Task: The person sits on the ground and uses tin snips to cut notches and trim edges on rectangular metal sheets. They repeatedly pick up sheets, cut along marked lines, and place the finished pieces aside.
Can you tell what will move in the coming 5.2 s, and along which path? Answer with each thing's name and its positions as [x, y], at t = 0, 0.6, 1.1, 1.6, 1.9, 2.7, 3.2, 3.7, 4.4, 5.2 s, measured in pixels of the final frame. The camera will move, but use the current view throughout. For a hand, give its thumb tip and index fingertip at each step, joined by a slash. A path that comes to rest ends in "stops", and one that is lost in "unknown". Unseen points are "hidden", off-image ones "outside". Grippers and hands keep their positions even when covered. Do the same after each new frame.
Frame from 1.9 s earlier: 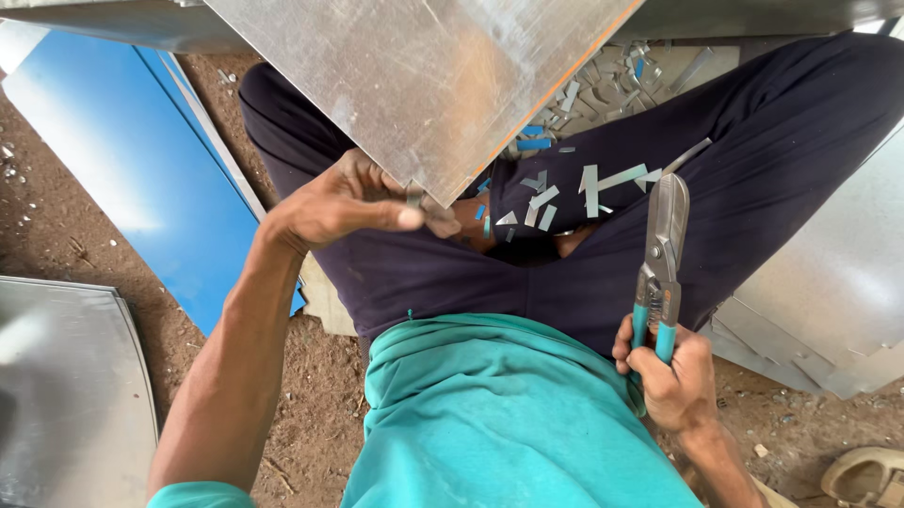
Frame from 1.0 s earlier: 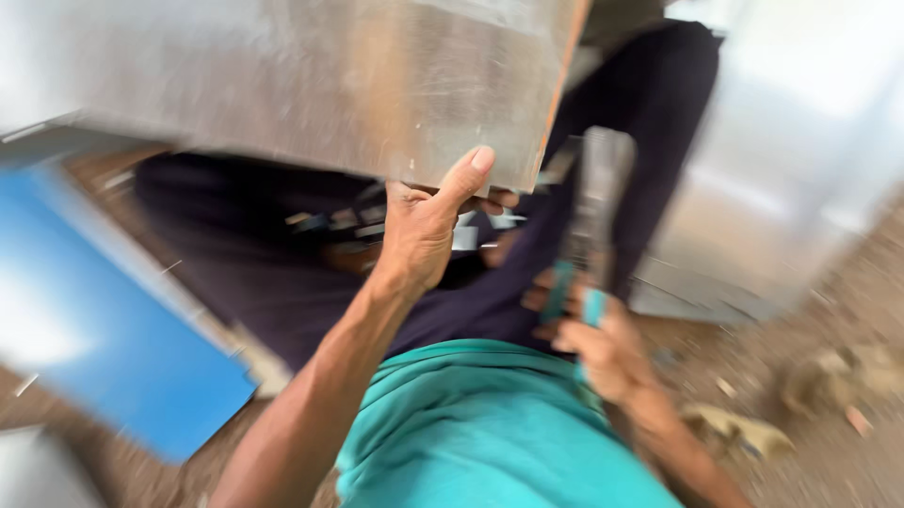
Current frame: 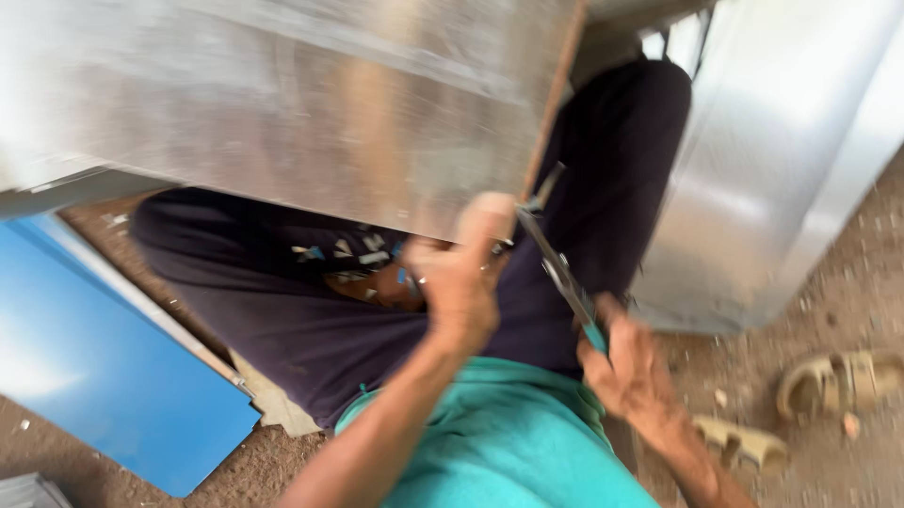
tin snips with teal handles: [565, 282] [557, 274] [465, 313] [490, 279] [484, 279] [481, 283] [449, 297] [402, 298] [557, 253] [450, 292]
silver metal sheet with white scuff: [318, 99] [215, 193] [123, 326] outside outside [117, 416] stops
silver metal sheet with orange edge: hidden [229, 95] [229, 95] [229, 95] [229, 95] [259, 64] [241, 133] [222, 225] [209, 161] [362, 152]
left hand: [488, 204]/[478, 203] [192, 247]/[174, 209] [241, 413]/[212, 371] outside outside [214, 219]/[161, 200] [226, 317]/[231, 301] [251, 373]/[238, 374] [210, 268]/[265, 259] [320, 260]/[323, 260]
right hand: [591, 352]/[587, 334] [552, 349]/[535, 334] [499, 375]/[486, 369] [522, 344]/[506, 337] [521, 343]/[506, 336] [523, 346]/[505, 335] [505, 349]/[479, 331] [461, 337]/[435, 318] [580, 314]/[582, 312] [475, 384]/[458, 362]

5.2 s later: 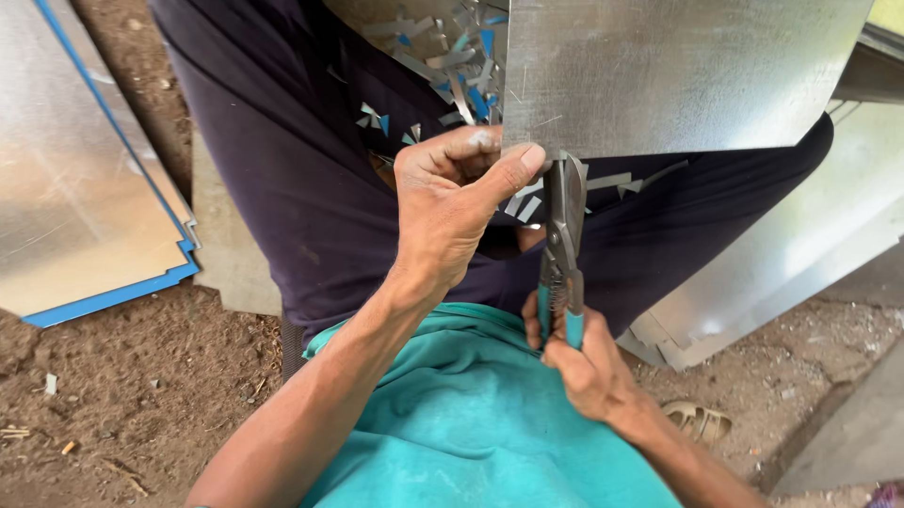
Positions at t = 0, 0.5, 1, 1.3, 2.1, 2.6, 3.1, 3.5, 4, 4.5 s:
tin snips with teal handles: [564, 254] [564, 247] [572, 255] [664, 283] [619, 261] [574, 240] [580, 246] [571, 242] [589, 286] [661, 290]
silver metal sheet with orange edge: [678, 73] [673, 93] [674, 86] [572, 21] [583, 34] [614, 51] [594, 61] [597, 62] [623, 65] [611, 35]
left hand: [533, 154]/[526, 155] [549, 142]/[532, 151] outside/[556, 19] [678, 126]/[659, 130] [702, 99]/[684, 93] [515, 180]/[512, 173] [503, 187]/[501, 182] [512, 204]/[508, 208] [498, 179]/[488, 166] [708, 193]/[689, 182]
right hand: [550, 351]/[530, 322] [537, 345]/[525, 325] [570, 338]/[557, 330] [613, 352]/[596, 310] [592, 349]/[571, 315] [596, 337]/[551, 274] [604, 333]/[572, 291] [597, 325]/[576, 302] [603, 336]/[599, 337] [608, 346]/[594, 291]

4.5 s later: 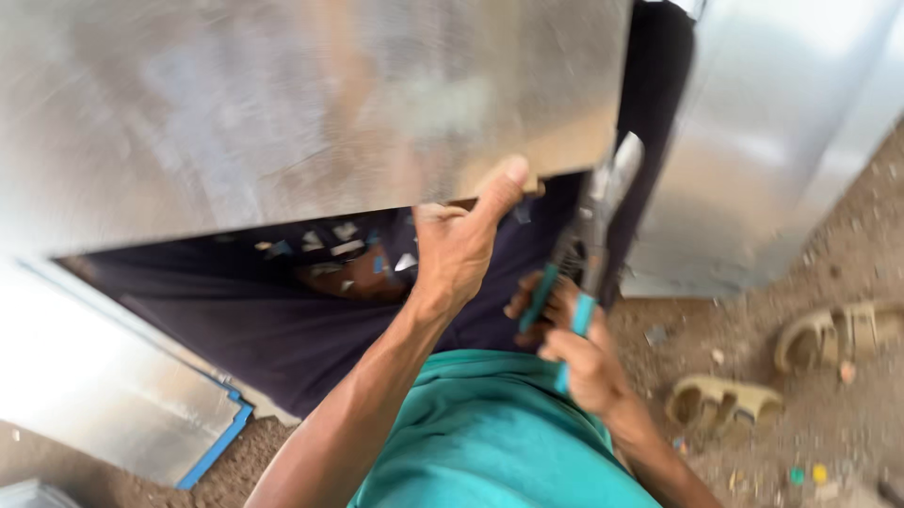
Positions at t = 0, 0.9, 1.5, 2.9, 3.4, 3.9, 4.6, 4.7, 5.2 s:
tin snips with teal handles: [583, 254] [558, 248] [552, 233] [557, 230] [546, 232] [523, 219] [536, 236] [515, 246] [407, 277]
silver metal sheet with orange edge: [311, 106] [335, 99] [302, 112] [313, 120] [305, 128] [301, 128] [172, 60] [231, 51] [282, 109]
left hand: [515, 167]/[511, 155] [524, 157]/[521, 147] [515, 174]/[510, 155] [366, 231]/[346, 213] [383, 260]/[363, 239] [369, 252]/[331, 239] [212, 271]/[234, 250] [196, 254]/[211, 248] [271, 264]/[271, 247]
right hand: [549, 339]/[522, 286] [543, 338]/[515, 299] [553, 326]/[531, 296] [610, 310]/[578, 267] [596, 305]/[565, 265] [588, 270]/[584, 262] [575, 304]/[567, 299] [553, 323]/[535, 308] [444, 365]/[427, 336]

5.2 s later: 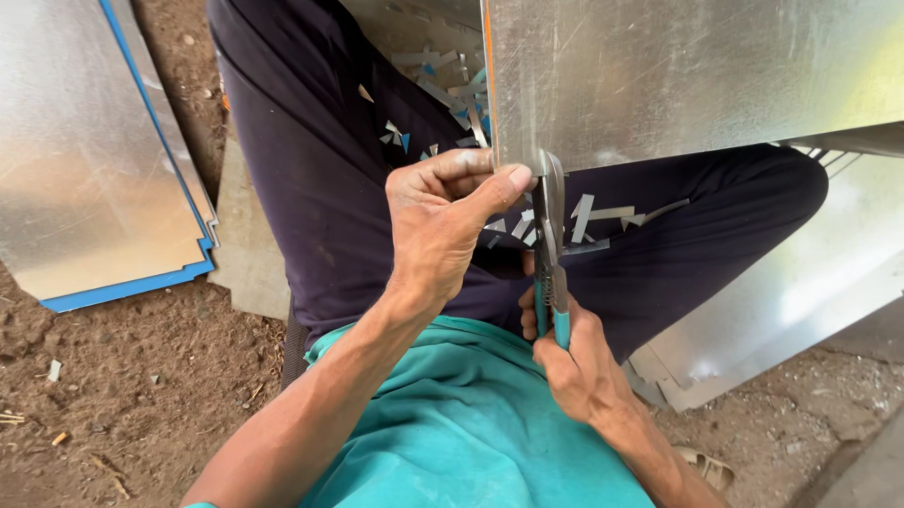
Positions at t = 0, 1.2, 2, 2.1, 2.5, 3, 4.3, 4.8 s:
tin snips with teal handles: [549, 254] [609, 264] [600, 250] [584, 285] [650, 296] [640, 276] [574, 263] [617, 323]
silver metal sheet with orange edge: [692, 73] [550, 73] [474, 47] [463, 53] [557, 52] [614, 103] [528, 76] [570, 107]
left hand: [520, 173]/[520, 158] [647, 166]/[640, 153] [625, 140]/[596, 159] [621, 170]/[597, 179] [618, 151]/[615, 150] [691, 205]/[685, 189] [463, 233]/[439, 158] [539, 245]/[532, 236]
right hand: [545, 345]/[526, 312] [560, 346]/[552, 281] [603, 323]/[601, 315] [577, 347]/[573, 340] [593, 366]/[581, 331] [586, 341]/[576, 316] [597, 339]/[593, 323] [615, 401]/[596, 369]

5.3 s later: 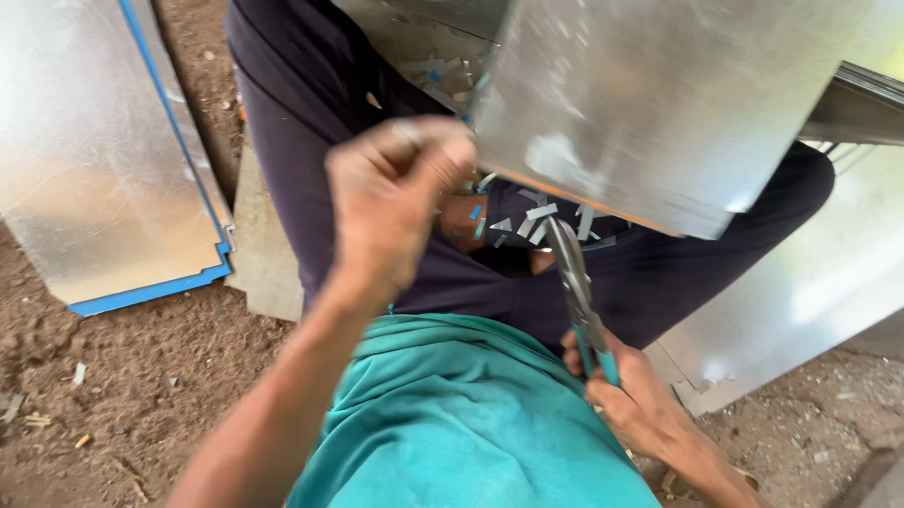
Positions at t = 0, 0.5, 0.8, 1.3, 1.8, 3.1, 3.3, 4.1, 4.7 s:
tin snips with teal handles: [579, 303] [543, 270] [564, 312] [536, 276] [498, 266] [485, 264] [483, 258] [511, 265] [512, 251]
silver metal sheet with orange edge: [664, 106] [693, 117] [695, 59] [407, 87] [84, 159] [150, 174] [133, 139] [101, 159] [101, 159]
dull silver metal sheet: hidden hidden hidden outside outside outside outside outside [649, 51]
left hand: [458, 136]/[461, 128] [495, 196]/[455, 181] [566, 80]/[556, 103] [246, 172]/[288, 202] [150, 247]/[190, 255] [101, 218]/[16, 207] [159, 222]/[90, 215] outside [459, 155]/[467, 147]
right hand: [592, 389]/[568, 346] [551, 350]/[537, 332] [568, 370]/[558, 363] [538, 345]/[523, 336] [513, 341]/[494, 332] [489, 334]/[472, 323] [490, 329]/[473, 321] [512, 338]/[496, 322] [509, 348]/[487, 314]

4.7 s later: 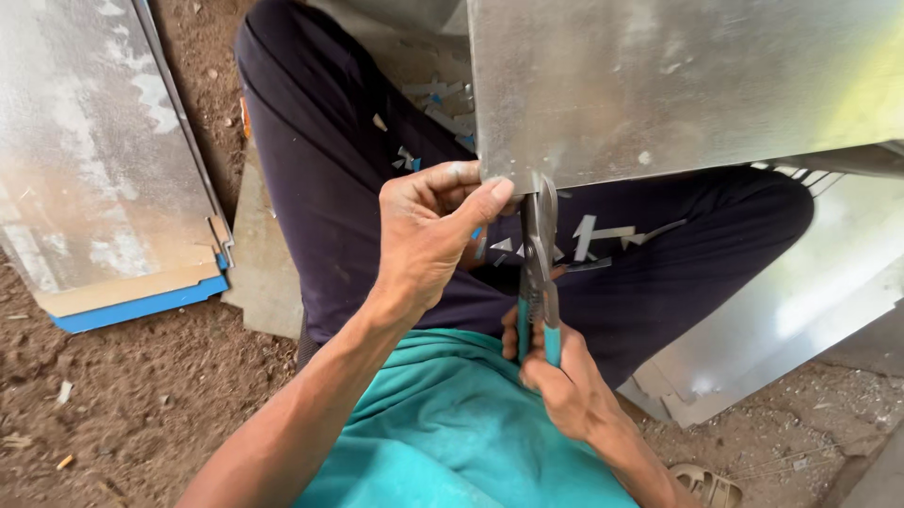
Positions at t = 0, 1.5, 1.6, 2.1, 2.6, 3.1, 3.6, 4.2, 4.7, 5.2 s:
tin snips with teal handles: [538, 271] [618, 275] [624, 272] [589, 300] [645, 307] [634, 286] [576, 324] [480, 275] [578, 333] [586, 349]
dull silver metal sheet: [678, 85] [473, 120] [478, 121] [426, 105] [538, 113] [538, 129] [502, 114] [486, 81] [539, 118] [551, 137]
left hand: [505, 182]/[510, 173] [608, 205]/[615, 193] [612, 205]/[619, 192] [613, 185]/[593, 191] [619, 195]/[618, 192] [671, 212]/[663, 210] [539, 179]/[536, 184] [369, 254]/[336, 180] [487, 294]/[491, 269] [398, 153]/[398, 141]
right hand: [536, 367]/[512, 332] [583, 356]/[566, 321] [577, 341]/[563, 325] [584, 357]/[578, 353] [589, 378]/[572, 330] [580, 351]/[567, 330] [576, 409]/[553, 373] [526, 366]/[491, 325] [599, 405]/[587, 395] [599, 412]/[588, 411]

